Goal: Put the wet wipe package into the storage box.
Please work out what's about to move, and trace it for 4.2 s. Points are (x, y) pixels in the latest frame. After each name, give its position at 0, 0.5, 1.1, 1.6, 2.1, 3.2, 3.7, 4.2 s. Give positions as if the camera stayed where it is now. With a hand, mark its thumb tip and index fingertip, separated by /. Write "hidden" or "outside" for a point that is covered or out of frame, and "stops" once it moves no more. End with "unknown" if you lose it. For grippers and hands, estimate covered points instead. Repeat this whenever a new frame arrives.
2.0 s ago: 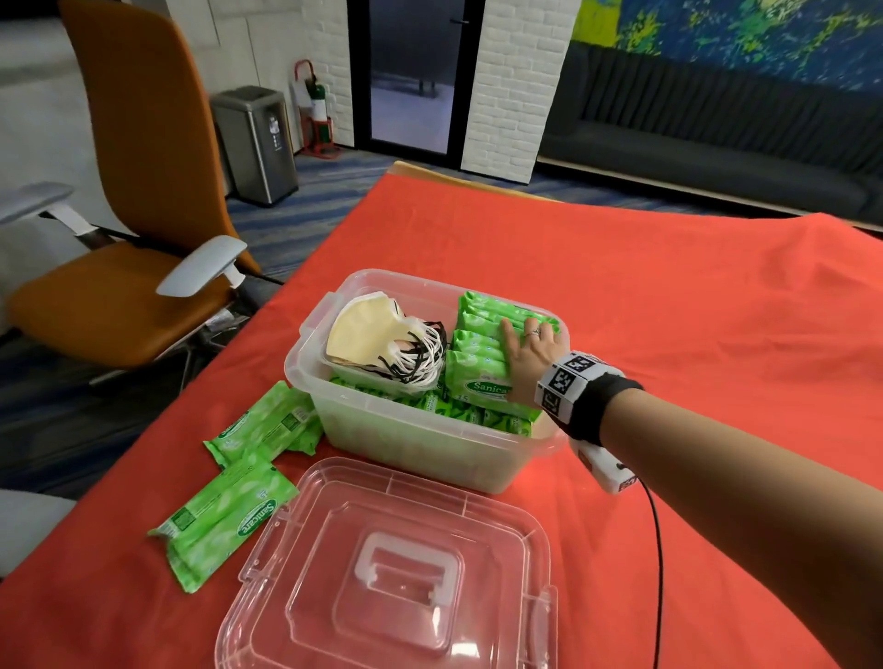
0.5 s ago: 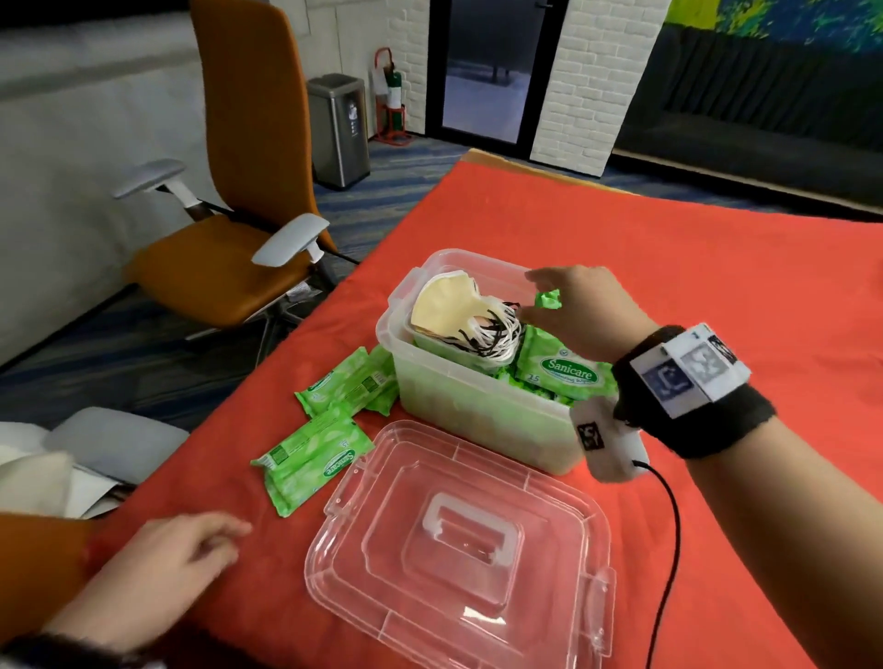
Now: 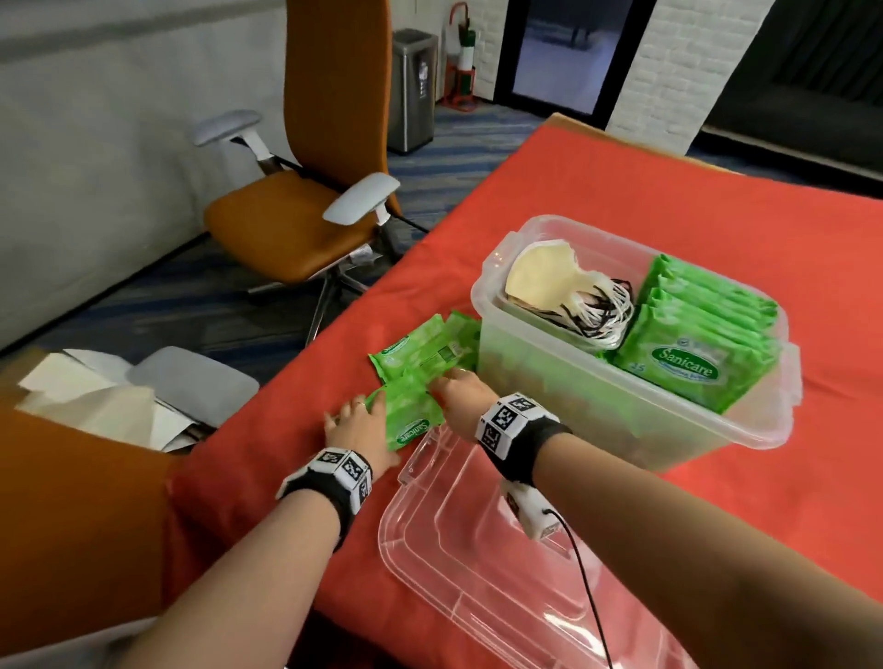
green wet wipe pack: (407, 411) (345, 383) (355, 378) (333, 398) (346, 395) (522, 487) (578, 531) (549, 505)
green wet wipe pack: (418, 352) (405, 364) (365, 387) (341, 405) (353, 403) (517, 502) (574, 549) (564, 549)
green wet wipe pack: (466, 341) (466, 341) (466, 341) (454, 334) (421, 303) (594, 537) (569, 577) (577, 584)
left hand: (399, 456)/(377, 387) (344, 381)/(331, 388) (356, 359)/(357, 364) (339, 389)/(277, 354) (336, 384)/(323, 345) (556, 465)/(554, 455) (569, 569)/(613, 450) (525, 500)/(547, 474)
right hand: (454, 405)/(431, 390) (426, 370)/(399, 342) (375, 338)/(375, 345) (402, 374)/(423, 352) (432, 342)/(432, 299) (619, 542)/(608, 481) (595, 562)/(590, 471) (590, 583)/(592, 538)

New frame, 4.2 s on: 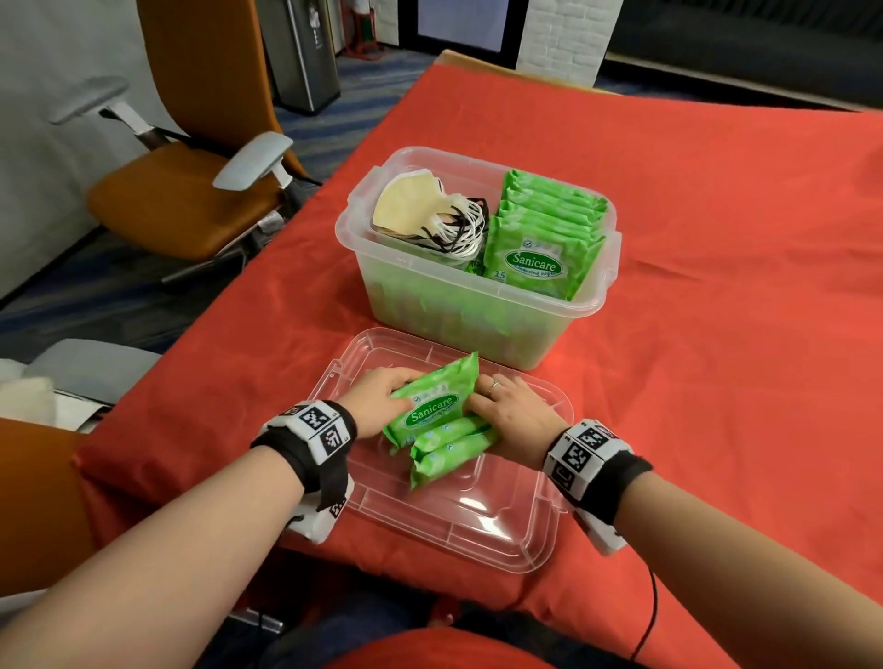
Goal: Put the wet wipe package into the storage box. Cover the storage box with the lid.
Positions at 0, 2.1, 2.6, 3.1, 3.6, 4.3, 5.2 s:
green wet wipe pack: (433, 403) hidden (522, 274) (522, 274) (522, 274) hidden hidden
clear plastic box lid: (441, 452) (441, 452) (441, 452) (441, 452) (438, 428) (482, 248) (484, 241)

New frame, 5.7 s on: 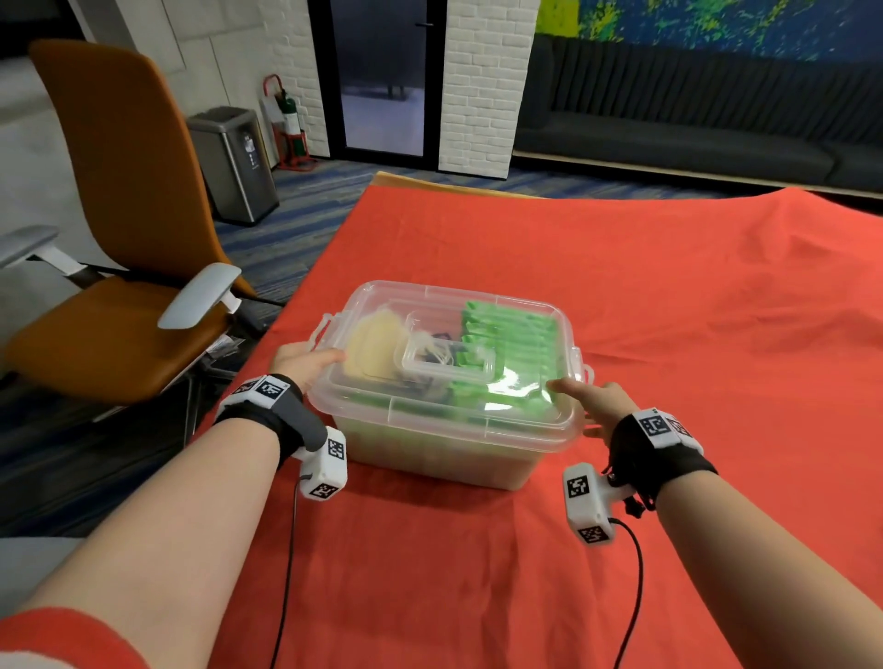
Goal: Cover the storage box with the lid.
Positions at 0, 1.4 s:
left hand: (347, 354)/(333, 349) (351, 351)/(342, 365)

